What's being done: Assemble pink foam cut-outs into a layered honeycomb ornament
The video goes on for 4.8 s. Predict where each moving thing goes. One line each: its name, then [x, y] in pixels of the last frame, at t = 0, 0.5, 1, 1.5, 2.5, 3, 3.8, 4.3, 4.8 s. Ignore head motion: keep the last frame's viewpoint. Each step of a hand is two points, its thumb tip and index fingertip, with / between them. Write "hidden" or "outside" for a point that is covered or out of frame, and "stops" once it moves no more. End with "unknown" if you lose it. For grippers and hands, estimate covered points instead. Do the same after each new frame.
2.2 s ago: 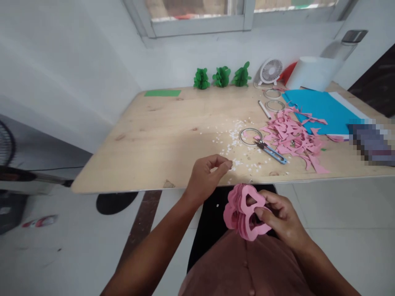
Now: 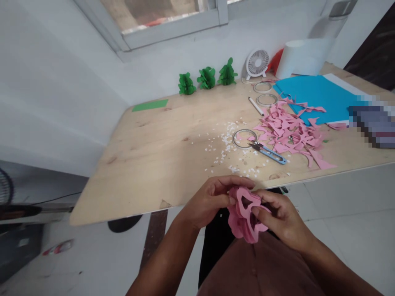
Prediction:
pink layered honeycomb ornament: [248, 214] [249, 218] [249, 224] [247, 225] [246, 222] [247, 221] [248, 217] [247, 211] [246, 204]
left hand: [242, 206]/[253, 185] [253, 207]/[257, 190] [257, 219]/[257, 195] [263, 215]/[263, 200] [246, 204]/[247, 188] [251, 207]/[250, 189] [249, 210]/[244, 186] [243, 198]/[241, 200] [240, 194]/[239, 185]
right hand: [252, 208]/[249, 214] [253, 212]/[250, 217] [256, 219]/[254, 227] [257, 226]/[255, 237] [251, 219]/[249, 226] [253, 218]/[248, 225] [253, 215]/[255, 226] [254, 215]/[246, 217] [251, 205]/[250, 213]

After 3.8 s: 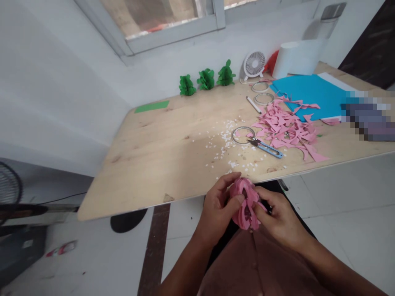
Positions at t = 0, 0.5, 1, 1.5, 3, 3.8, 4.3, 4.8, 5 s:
pink layered honeycomb ornament: [246, 204] [245, 199] [244, 194] [239, 186] [241, 184] stops
left hand: [246, 197]/[242, 177] [241, 187]/[239, 190] [238, 184]/[238, 177] [245, 200]/[242, 187] [238, 197]/[242, 189] [240, 194]/[245, 191] [236, 196]/[244, 191] [232, 195]/[236, 195] [233, 194]/[238, 195]
right hand: [251, 203]/[253, 213] [252, 204]/[244, 205] [248, 195]/[247, 202] [244, 187]/[241, 189] [245, 186]/[239, 177] [245, 191]/[239, 176] stops

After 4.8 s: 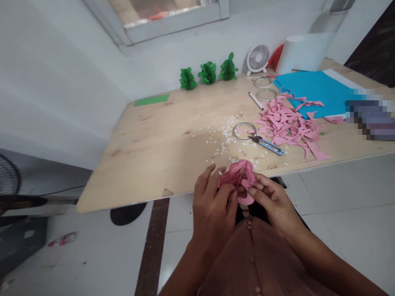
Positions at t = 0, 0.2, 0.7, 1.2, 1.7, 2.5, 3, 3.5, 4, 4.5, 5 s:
left hand: [232, 191]/[236, 191] [233, 190]/[238, 191] [240, 193]/[245, 192] [241, 193]/[245, 191] [239, 191]/[245, 190] [241, 191]/[246, 193] [242, 189]/[246, 190] [243, 191]/[246, 195] [226, 194]/[232, 197] [219, 198]/[222, 187] [234, 196]/[242, 193]
right hand: [246, 188]/[240, 173] [246, 187]/[240, 172] [247, 187]/[240, 171] [245, 190]/[240, 172] [246, 191]/[240, 172] [245, 195]/[238, 173] [243, 199]/[236, 184] [244, 198]/[236, 185] [246, 194]/[239, 178] [245, 193]/[238, 176] [243, 192]/[239, 175]

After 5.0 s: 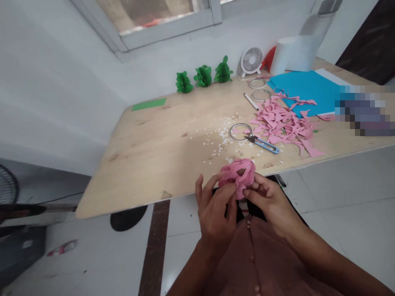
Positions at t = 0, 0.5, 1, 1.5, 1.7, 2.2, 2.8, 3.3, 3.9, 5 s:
left hand: [231, 195]/[238, 191] [233, 194]/[238, 191] [234, 196]/[240, 193] [236, 197]/[245, 194] [239, 200]/[249, 197] [221, 193]/[220, 183] [241, 192]/[245, 192] [243, 189]/[245, 191] [240, 189]/[246, 192] [232, 180]/[235, 178]
right hand: [239, 191]/[235, 174] [241, 190]/[235, 174] [240, 191]/[234, 174] [241, 189]/[234, 172] [243, 185]/[236, 171] [246, 183]/[241, 181] [245, 181]/[237, 173] [247, 182]/[243, 186] [250, 183]/[247, 191] [250, 178]/[241, 172]

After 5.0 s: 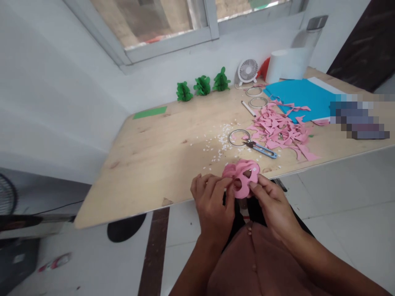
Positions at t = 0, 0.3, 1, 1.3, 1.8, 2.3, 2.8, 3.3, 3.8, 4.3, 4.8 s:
left hand: [232, 185]/[234, 182] [235, 189]/[241, 188] [241, 197]/[247, 190] [243, 199]/[247, 187] [241, 192]/[245, 190] [242, 191]/[246, 192] [242, 192]/[248, 193] [237, 193]/[243, 194] [220, 188]/[223, 185] [229, 186]/[225, 182] [231, 186]/[231, 183]

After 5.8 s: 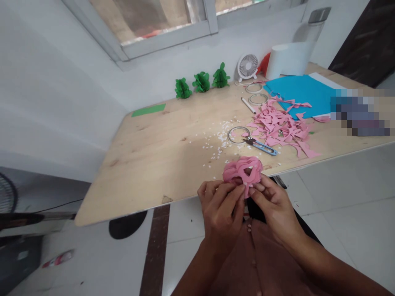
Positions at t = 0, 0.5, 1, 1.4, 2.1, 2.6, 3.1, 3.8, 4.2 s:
left hand: [240, 193]/[247, 190] [242, 194]/[249, 191] [241, 195]/[250, 190] [241, 197]/[248, 194] [245, 189]/[248, 189] [245, 191]/[251, 192] [247, 191]/[252, 191] [242, 184]/[247, 186] [242, 185]/[246, 190]
right hand: [247, 186]/[241, 170] [246, 187]/[240, 171] [246, 187]/[240, 170] [249, 186]/[242, 174] [249, 190]/[241, 192] [249, 187]/[242, 194] [252, 186]/[245, 196] [248, 190]/[237, 187] [246, 193]/[239, 201]

